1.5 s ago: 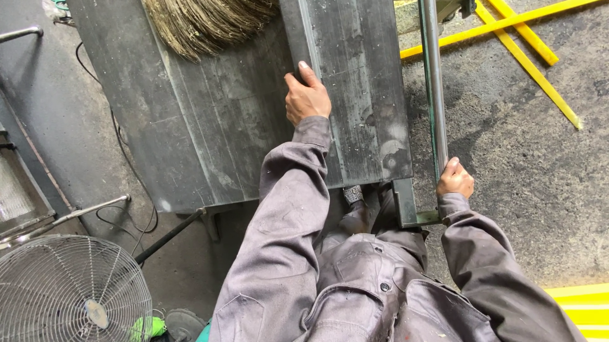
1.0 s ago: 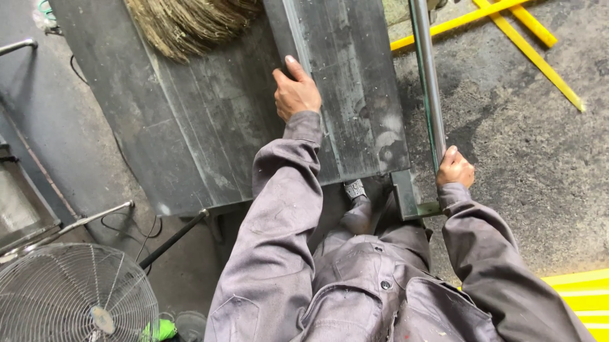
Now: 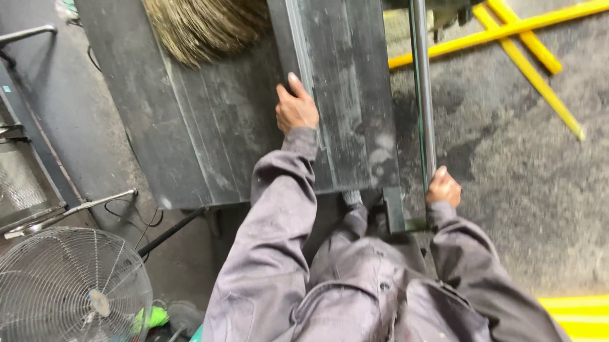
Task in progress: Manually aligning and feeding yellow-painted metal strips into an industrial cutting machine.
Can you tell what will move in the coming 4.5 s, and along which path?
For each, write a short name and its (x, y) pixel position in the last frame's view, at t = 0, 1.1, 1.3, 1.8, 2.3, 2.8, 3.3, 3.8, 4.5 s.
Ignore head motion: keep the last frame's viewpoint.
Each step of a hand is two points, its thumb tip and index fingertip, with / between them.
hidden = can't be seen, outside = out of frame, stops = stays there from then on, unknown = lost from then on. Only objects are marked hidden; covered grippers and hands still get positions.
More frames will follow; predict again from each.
long yellow strip: hidden outside outside outside outside outside (312, 38) (326, 75) (341, 139)
large yellow sheet: hidden outside outside outside outside (449, 25) (456, 55) (457, 89) (461, 143)
left hand: (292, 71)/(287, 82) (290, 69)/(286, 76) (290, 71)/(286, 77) (287, 74)/(285, 79) (285, 74)/(282, 71) (290, 80)/(268, 73) (342, 54)/outside (343, 66)/outside (353, 126)/(353, 52)
right hand: (442, 163)/(435, 169) (437, 135)/(448, 129) (408, 53)/(416, 33) outside (361, 17)/outside (367, 54)/(393, 21) (372, 91)/(396, 62) (378, 134)/(401, 109) (387, 188)/(405, 169)

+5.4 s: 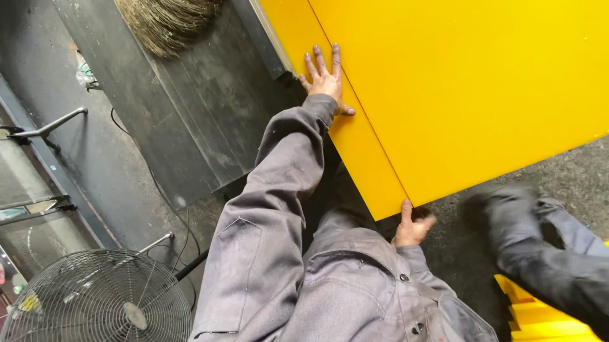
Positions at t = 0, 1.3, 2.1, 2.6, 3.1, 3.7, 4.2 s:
long yellow strip: (341, 114) (482, 303) outside outside hidden hidden hidden
left hand: (353, 113)/(333, 43) (491, 289)/(488, 279) outside outside (420, 242)/(417, 234) (323, 246)/(328, 248) (313, 209)/(314, 205)
right hand: (407, 201)/(420, 206) outside outside outside outside (554, 270)/(551, 272) (451, 112)/(456, 100)

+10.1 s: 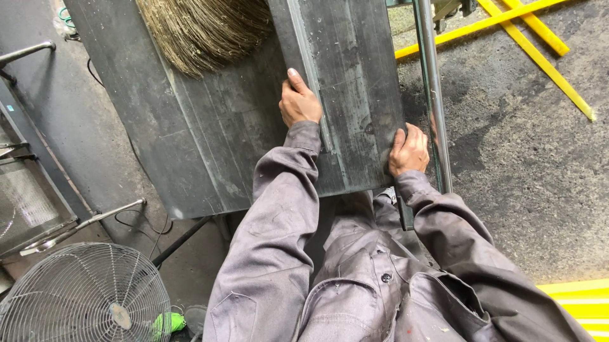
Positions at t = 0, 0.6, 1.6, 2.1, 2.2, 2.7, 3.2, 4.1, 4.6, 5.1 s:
large yellow sheet: hidden hidden hidden hidden hidden (369, 8) (369, 8) (425, 7) (432, 26) (440, 50)
long yellow strip: hidden hidden hidden (317, 16) (317, 16) (317, 16) (317, 16) (317, 16) (314, 33) (322, 55)
left hand: (291, 70)/(300, 81) (292, 69)/(300, 80) (292, 69)/(298, 79) (291, 69)/(298, 80) (291, 69)/(299, 79) (292, 72)/(298, 80) (292, 72)/(295, 73) (302, 62)/(274, 45) (332, 54)/outside (333, 62)/outside
right hand: (400, 130)/(408, 124) (400, 130)/(409, 124) (400, 130)/(409, 123) (400, 129)/(410, 122) (400, 129)/(410, 122) (408, 131)/(418, 126) (371, 84)/(379, 72) (326, 38)/(362, 4) (330, 65)/(366, 31) (337, 96)/(371, 65)

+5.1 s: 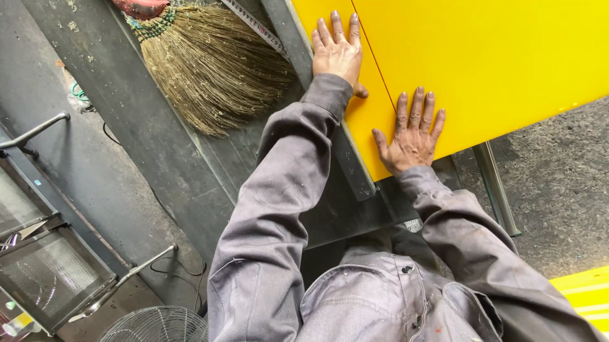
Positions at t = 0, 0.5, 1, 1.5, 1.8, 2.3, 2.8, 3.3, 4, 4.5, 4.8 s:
large yellow sheet: (485, 68) (502, 106) (518, 140) (537, 165) (541, 177) outside stops
long yellow strip: (352, 93) (366, 121) (379, 153) (390, 176) (395, 190) (404, 203) (409, 241) outside outside outside outside
left hand: (364, 97)/(349, 11) (374, 119)/(370, 36) (394, 167)/(391, 92) (408, 200)/(410, 135) (416, 216)/(419, 155) (430, 250)/(436, 197) (417, 267)/(393, 246) outside/(471, 338) outside outside outside
right hand: (375, 131)/(406, 93) (391, 168)/(420, 135) (409, 208)/(435, 179) (423, 254)/(441, 226) (429, 267)/(448, 241) (447, 290)/(452, 284) (446, 341)/outside outside outside outside outside

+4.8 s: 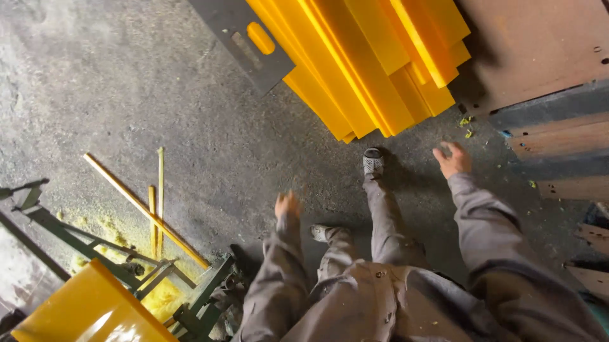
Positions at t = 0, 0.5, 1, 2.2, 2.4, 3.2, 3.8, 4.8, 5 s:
left hand: (279, 192)/(292, 190) (263, 320)/(264, 313) outside outside outside stops
right hand: (433, 150)/(441, 144) (361, 204)/(367, 199) (238, 233)/(242, 224) (136, 327)/(141, 316) (138, 321)/(144, 312) (137, 325)/(144, 315) stops

